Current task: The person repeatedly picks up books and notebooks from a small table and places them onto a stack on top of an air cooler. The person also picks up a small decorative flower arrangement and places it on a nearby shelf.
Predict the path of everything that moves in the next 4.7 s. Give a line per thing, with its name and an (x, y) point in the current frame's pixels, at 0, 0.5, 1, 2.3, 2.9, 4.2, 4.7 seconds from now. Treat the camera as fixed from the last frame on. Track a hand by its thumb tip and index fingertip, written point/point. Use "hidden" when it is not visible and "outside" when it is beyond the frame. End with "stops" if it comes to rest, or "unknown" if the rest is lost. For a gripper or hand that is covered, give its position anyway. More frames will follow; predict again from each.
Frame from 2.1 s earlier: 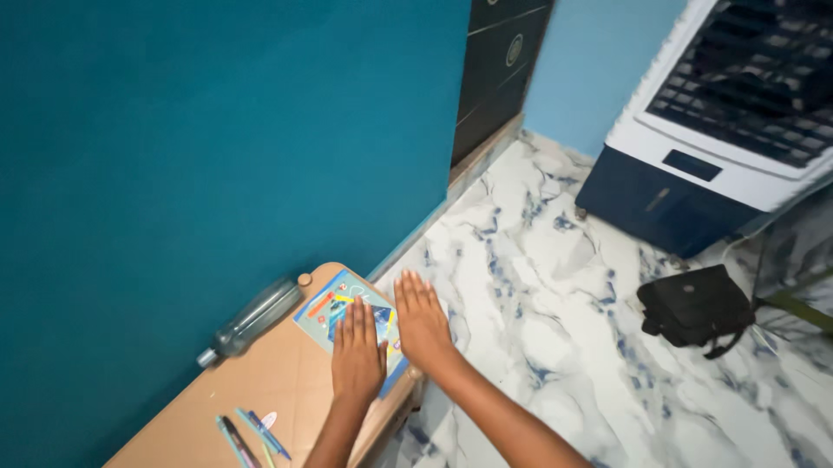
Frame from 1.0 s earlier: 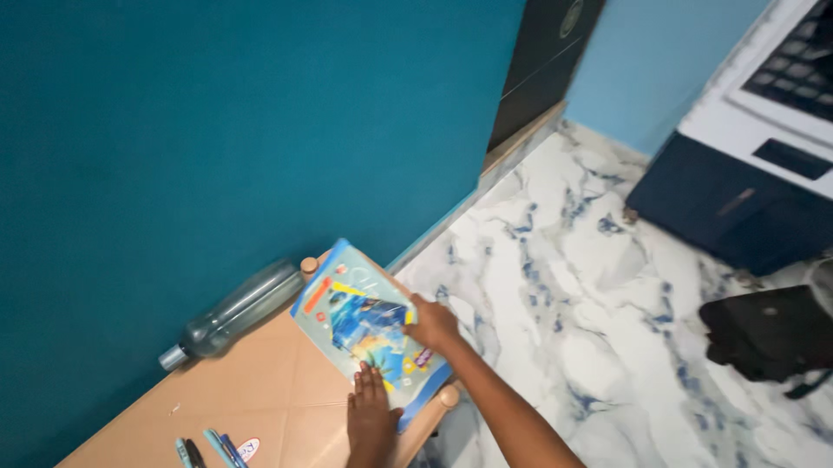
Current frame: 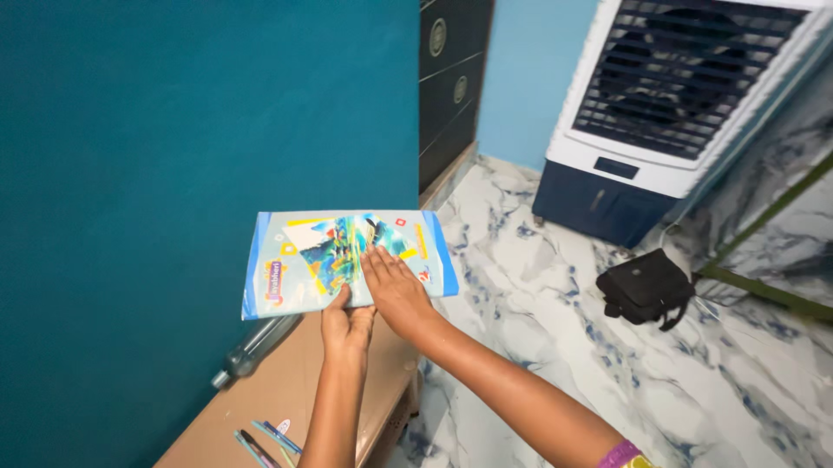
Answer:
notebook with colorful illustrated cover and blue edges: (349, 260) (371, 246) (480, 199) (628, 116) (671, 74) (667, 5) outside
left hand: (346, 282)/(345, 268) (364, 265)/(366, 252) (455, 224)/(458, 211) (588, 152)/(580, 139) (626, 116)/(617, 105) (626, 53)/(619, 46) outside
right hand: (380, 287)/(367, 253) (400, 275)/(389, 236) (497, 236)/(492, 196) (626, 161)/(628, 124) (669, 116)/(670, 84) (667, 40)/(668, 13) outside

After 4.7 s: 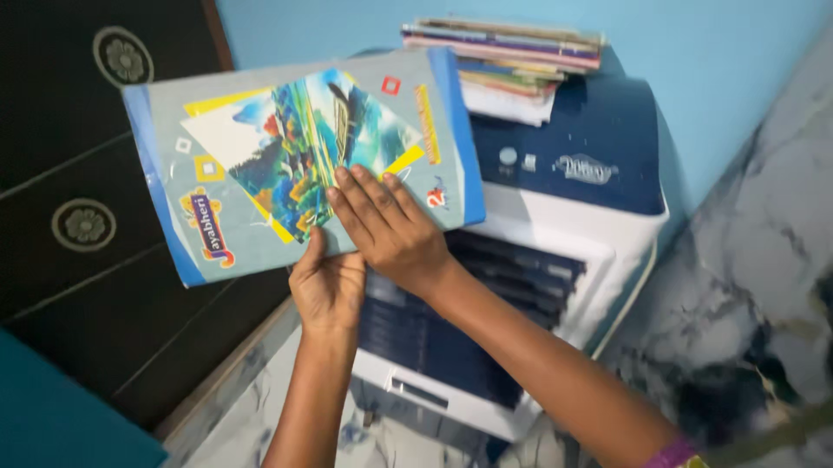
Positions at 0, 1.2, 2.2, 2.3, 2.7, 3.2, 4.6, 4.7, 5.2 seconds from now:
notebook with colorful illustrated cover and blue edges: (310, 159) (554, 16) (554, 16) (554, 16) hidden hidden hidden hidden hidden
left hand: (314, 228)/(321, 202) (518, 88)/(516, 35) (423, 206)/(423, 155) (404, 228)/(401, 177) (314, 326)/(301, 276) (267, 387)/(262, 338) outside outside unknown
right hand: (351, 217)/(333, 183) (530, 65)/(532, 26) (442, 213)/(438, 155) (421, 230)/(415, 174) (322, 329)/(313, 277) (279, 398)/(266, 343) outside outside outside

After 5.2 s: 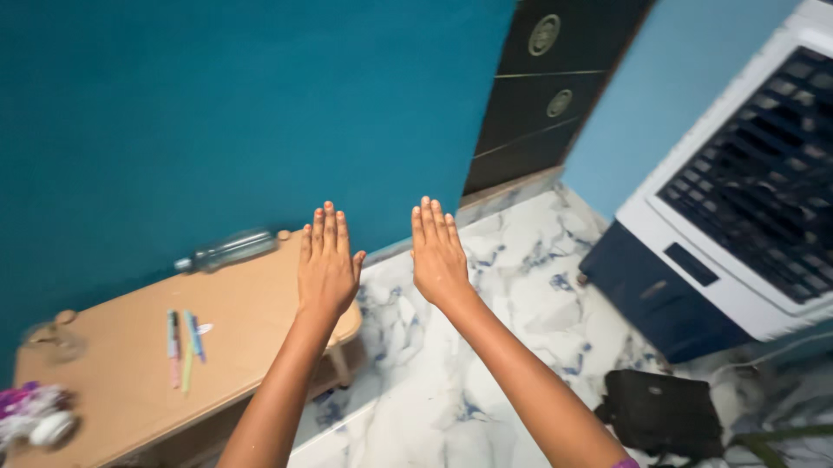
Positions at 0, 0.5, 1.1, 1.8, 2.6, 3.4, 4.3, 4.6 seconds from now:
small pink, purple and white flower arrangement: (33, 413) (33, 413) (33, 413) (33, 413) (99, 403) (53, 331) (257, 355) (349, 418)
right hand: (413, 249)/(418, 208) (274, 262)/(273, 220) (181, 277)/(167, 236) (36, 362)/(25, 316) (102, 432)/(124, 366) (80, 359)/(117, 306) (246, 392)/(308, 369) (320, 452)/(392, 453)

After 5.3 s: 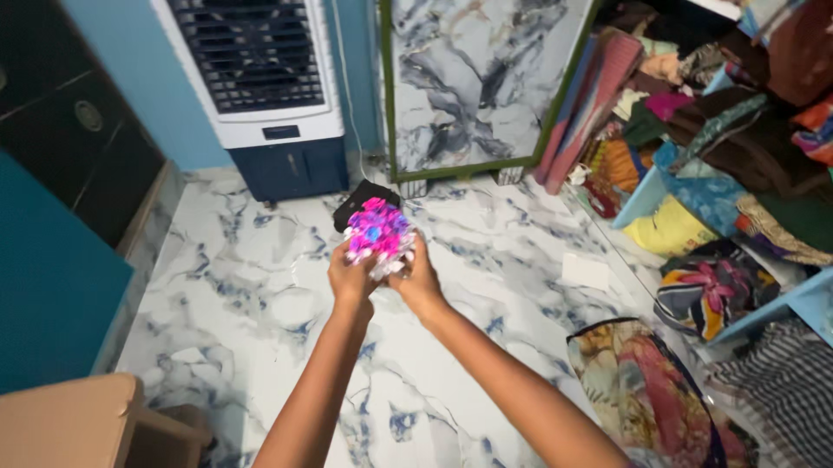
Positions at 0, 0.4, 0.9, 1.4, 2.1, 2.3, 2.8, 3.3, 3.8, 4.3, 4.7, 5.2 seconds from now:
small pink, purple and white flower arrangement: (379, 237) (446, 195) (467, 141) (519, 104) (566, 47) (575, 39) (616, 1) outside outside outside outside outside
left hand: (373, 256)/(358, 240) (434, 217)/(423, 202) (455, 169)/(446, 153) (504, 127)/(494, 112) (508, 61)/(516, 66) (518, 52)/(527, 58) (556, 21)/(565, 29) outside/(572, 5) outside outside outside outside
right hand: (387, 273)/(412, 228) (444, 237)/(471, 196) (467, 188)/(493, 154) (513, 146)/(539, 116) (556, 99)/(564, 66) (563, 90)/(575, 62) (599, 54)/(609, 32) (597, 27)/(616, 6) outside outside outside (618, 3)/outside

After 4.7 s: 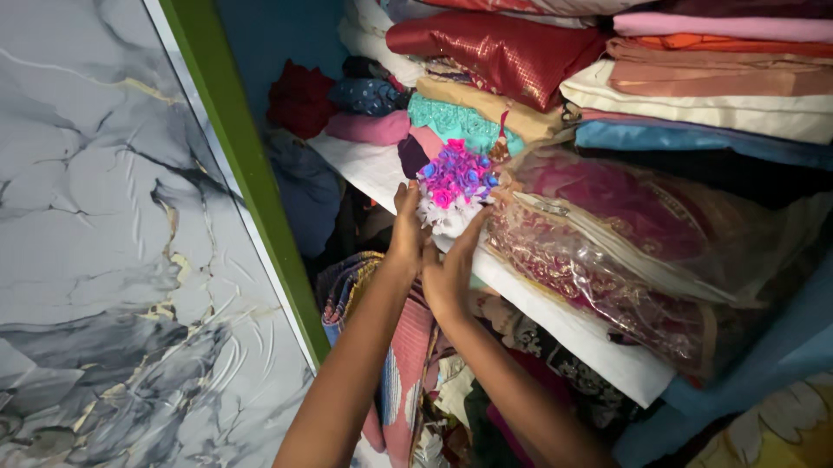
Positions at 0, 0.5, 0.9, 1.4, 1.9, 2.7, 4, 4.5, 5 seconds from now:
small pink, purple and white flower arrangement: (456, 187) (418, 179) (418, 179) (418, 179) (418, 179) hidden hidden hidden hidden
left hand: (413, 185)/(406, 182) (370, 246)/(367, 230) (338, 317)/(316, 276) (326, 419)/(294, 380) outside outside unknown
right hand: (429, 241)/(489, 209) (393, 285)/(411, 247) (342, 318)/(356, 269) (330, 418)/(321, 366) outside outside unknown

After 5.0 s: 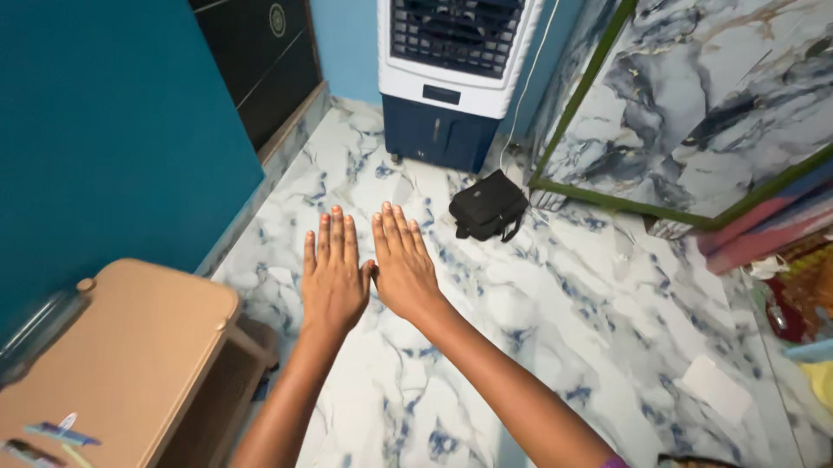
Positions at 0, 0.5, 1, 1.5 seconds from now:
left hand: (372, 262)/(345, 217) (224, 319)/(192, 271) (70, 388)/(15, 345) outside
right hand: (374, 262)/(380, 215) (240, 307)/(248, 252) (73, 374)/(76, 309) outside

